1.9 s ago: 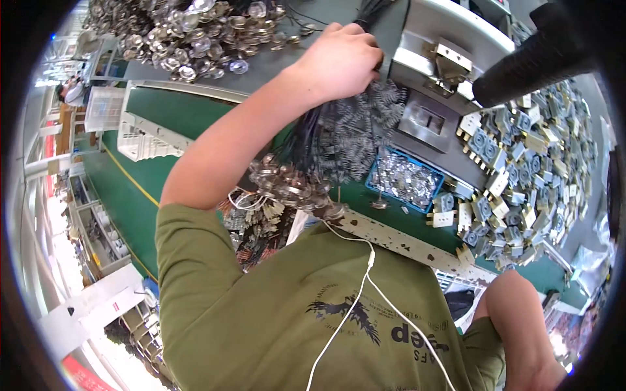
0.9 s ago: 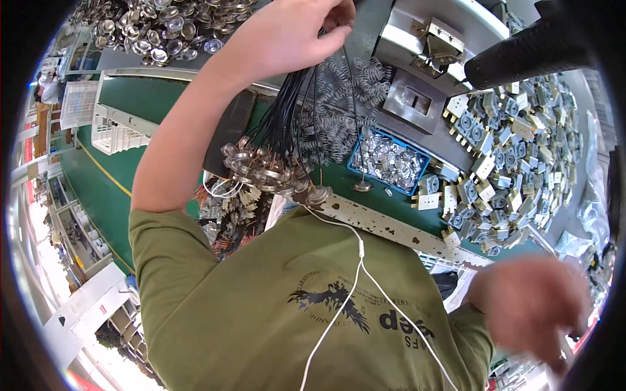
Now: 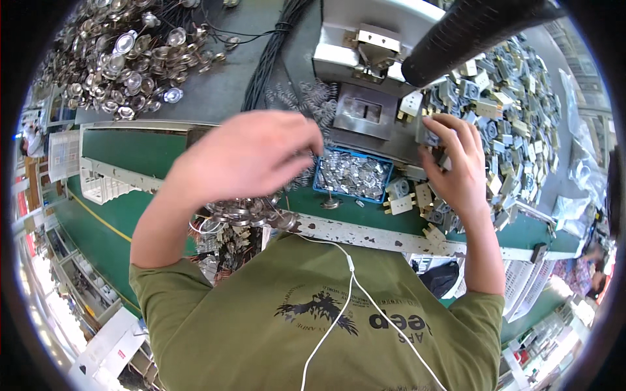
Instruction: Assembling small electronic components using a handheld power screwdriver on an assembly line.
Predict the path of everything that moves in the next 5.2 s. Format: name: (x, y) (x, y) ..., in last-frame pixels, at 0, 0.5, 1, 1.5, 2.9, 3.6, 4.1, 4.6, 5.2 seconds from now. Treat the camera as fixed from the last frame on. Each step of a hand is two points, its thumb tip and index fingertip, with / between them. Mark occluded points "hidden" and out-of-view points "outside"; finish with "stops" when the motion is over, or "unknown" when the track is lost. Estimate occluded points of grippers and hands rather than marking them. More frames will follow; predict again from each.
grey thermostat housing with brass terminals: (430, 132) (387, 120) (370, 111) stops
round metal capsule with black lead: (331, 203) (331, 203) (331, 203) (384, 146) hidden (434, 158) (414, 137) (408, 132) (401, 137)
left hand: (301, 160)/(309, 146) (309, 183)/(317, 173) (271, 107)/(268, 87) (289, 143)/(286, 128) (357, 114)/(361, 106) (359, 141)/(372, 130) (337, 128)/(344, 120) (348, 130)/(350, 114) (341, 132)/(348, 123)
right hand: (430, 149)/(429, 120) (387, 137)/(385, 105) (353, 176)/(352, 160) (365, 159)/(368, 147) (372, 195)/(370, 157) (408, 161)/(418, 144) (403, 143)/(392, 122) (409, 129)/(383, 108) (398, 132)/(383, 129)

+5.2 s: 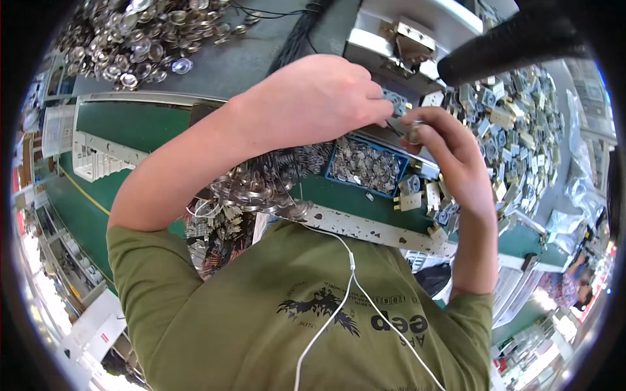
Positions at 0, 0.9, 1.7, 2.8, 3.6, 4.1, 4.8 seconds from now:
black power screwdriver: (509, 44) (509, 44) (557, 97) (528, 20) (532, 88) (526, 86) (511, 73)
round metal capsule with black lead: (415, 133) (382, 154) (393, 104) stops
left hand: (362, 120)/(371, 112) (365, 153)/(393, 140) (375, 108)/(386, 94) (370, 111)/(387, 96) (374, 109)/(384, 93) stops

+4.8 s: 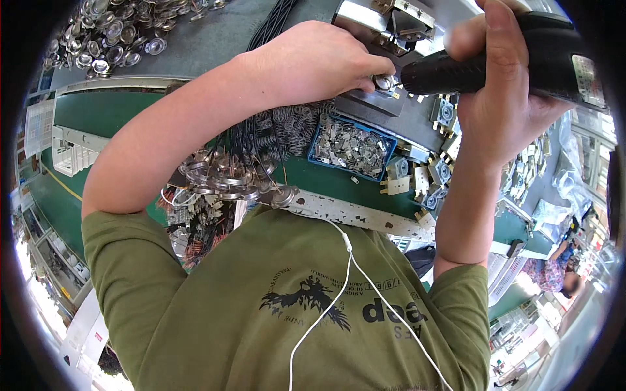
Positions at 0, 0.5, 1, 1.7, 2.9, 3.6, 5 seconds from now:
black power screwdriver: (518, 64) (512, 107) (566, 120) (556, 52) (543, 31) (575, 104) hidden
left hand: (366, 88)/(377, 70) (361, 90)/(380, 73) (354, 154)/(354, 151) (367, 169)/(365, 148) (358, 77)/(355, 69) (364, 88)/(364, 79) (358, 88)/(362, 83)
right hand: (485, 7)/(492, 6) (570, 103)/(555, 63) unknown

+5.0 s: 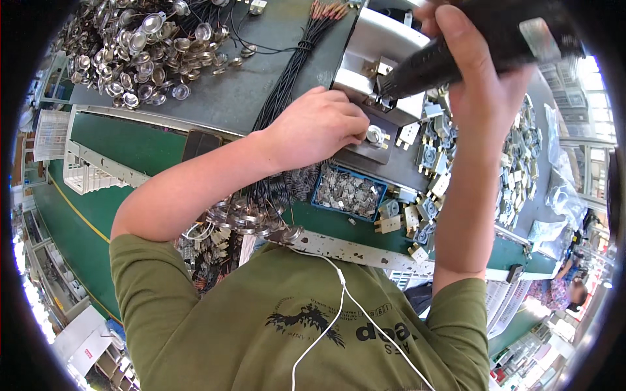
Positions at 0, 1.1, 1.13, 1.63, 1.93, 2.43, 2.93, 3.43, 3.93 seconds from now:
black power screwdriver: (489, 44) (482, 90) (482, 88) (473, 84) (453, 77) (440, 88) (435, 79) (514, 107) (490, 61)
grey thermostat housing with brass terminals: (377, 138) (373, 137) (371, 137) (375, 140) (378, 137) (379, 137) (377, 140) (377, 154) hidden
round metal capsule with black lead: (375, 134) (370, 133) (369, 133) (372, 136) (374, 133) (375, 133) (372, 136) (371, 150) hidden
left hand: (353, 140)/(355, 136) (352, 142)/(355, 134) (351, 142)/(355, 134) (354, 142)/(356, 136) (355, 137)/(356, 128) (357, 139)/(350, 122) (357, 138)/(349, 123) (354, 158)/(369, 148) (268, 73)/(271, 59)
right hand: (455, 3)/outside (424, 48)/(439, 40) (420, 49)/(436, 40) (399, 56)/(423, 42) (384, 47)/(419, 26) (387, 54)/(400, 42) (381, 56)/(416, 24) (503, 65)/(526, 64) (511, 155)/(566, 165)

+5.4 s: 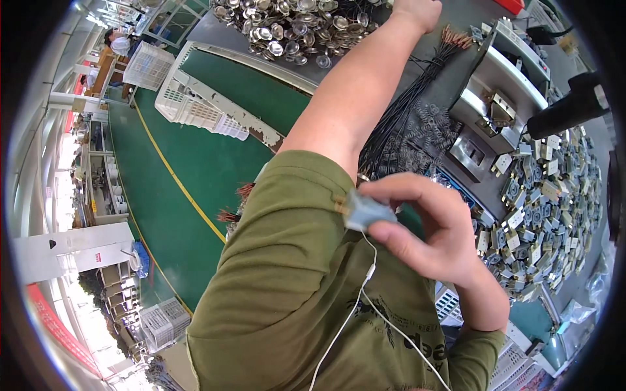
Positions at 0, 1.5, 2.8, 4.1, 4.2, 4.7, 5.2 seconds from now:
grey thermostat housing with brass terminals: (368, 211) (487, 152) (470, 146) (481, 156) stops
left hand: (432, 11)/(429, 11) (439, 5)/outside (433, 96)/(439, 85) (475, 154)/(477, 148) (470, 144)/(475, 138) (463, 133)/(466, 128) (463, 131)/(467, 126)
right hand: (368, 230)/(365, 189) (474, 168)/(529, 132) (469, 164)/(473, 147) (465, 209)/(476, 185) (465, 208)/(477, 180) (443, 328)/(438, 316) (411, 343)/(414, 337)

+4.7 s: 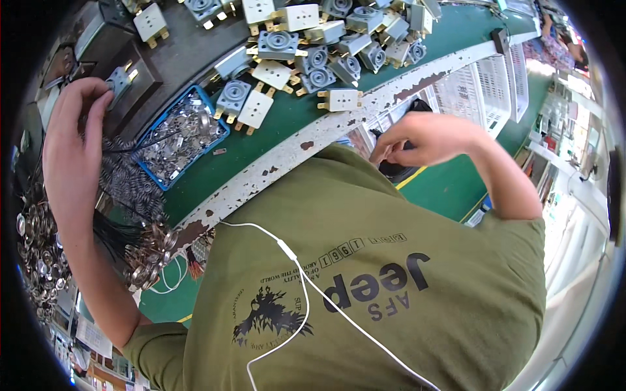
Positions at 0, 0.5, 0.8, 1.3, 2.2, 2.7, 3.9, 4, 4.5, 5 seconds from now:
round metal capsule with black lead: (203, 123) (203, 123) (203, 123) (203, 123) hidden hidden (222, 98) (227, 102) (196, 50) (156, 23)
left hand: (101, 97)/(98, 88) (98, 98)/(96, 87) (96, 97)/(94, 87) (99, 95)/(96, 85) (95, 97)/(94, 88) (47, 139)/(40, 136) (118, 94)/(111, 88) (117, 98)/(107, 90) (113, 148)/(109, 128) (121, 136)/(119, 118)
right hand: (394, 156)/(374, 153) (403, 161)/(398, 155) (400, 174)/(397, 168) (399, 176)/(396, 173) (380, 160)/(378, 152) (180, 138)/(158, 122) (203, 136)/(144, 121) (210, 130)/(154, 122) (172, 76)/(157, 65) (170, 39)/(157, 22)

